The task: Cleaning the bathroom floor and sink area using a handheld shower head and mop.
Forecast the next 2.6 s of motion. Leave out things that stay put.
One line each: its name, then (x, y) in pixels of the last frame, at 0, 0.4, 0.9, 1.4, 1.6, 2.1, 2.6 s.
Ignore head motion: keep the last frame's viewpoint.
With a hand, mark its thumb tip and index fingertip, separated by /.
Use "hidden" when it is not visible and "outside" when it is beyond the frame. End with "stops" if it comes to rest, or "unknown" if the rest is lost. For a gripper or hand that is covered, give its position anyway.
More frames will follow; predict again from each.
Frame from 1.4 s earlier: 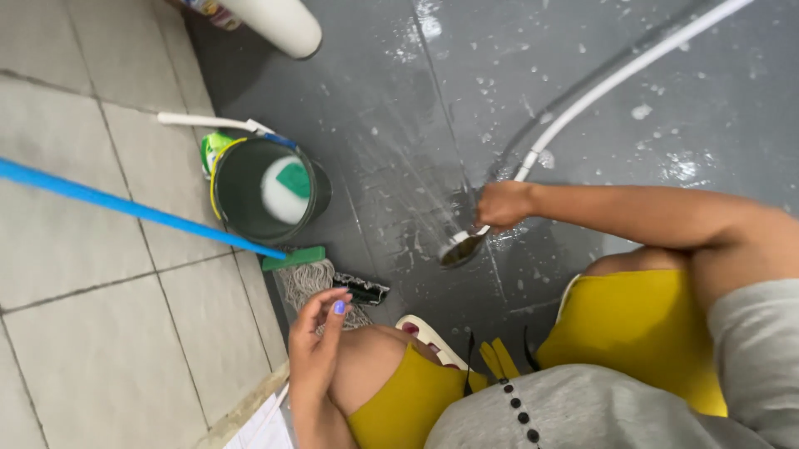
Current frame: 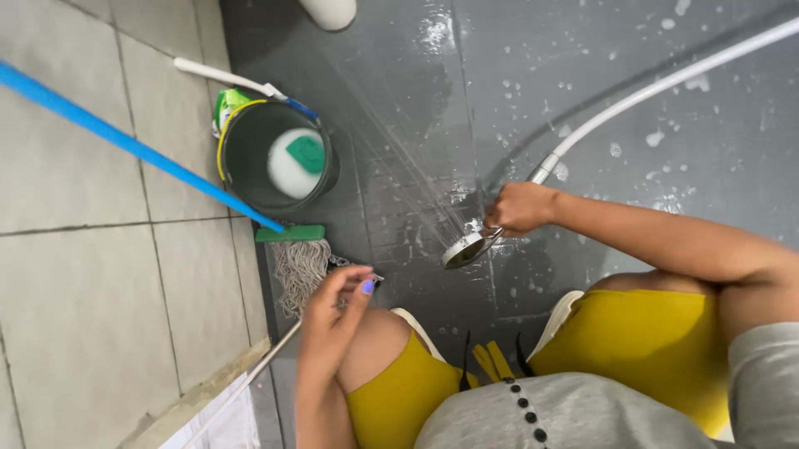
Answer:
chrome handheld shower head with white hose: (468, 249) (475, 233) (478, 192) (488, 180) (491, 198) (469, 253) (486, 236)
right hand: (502, 232)/(494, 224) (508, 224)/(504, 218) (511, 196)/(514, 188) (518, 190)/(524, 183) (522, 204)/(525, 199) (508, 250)/(506, 242) (525, 241)/(534, 231)

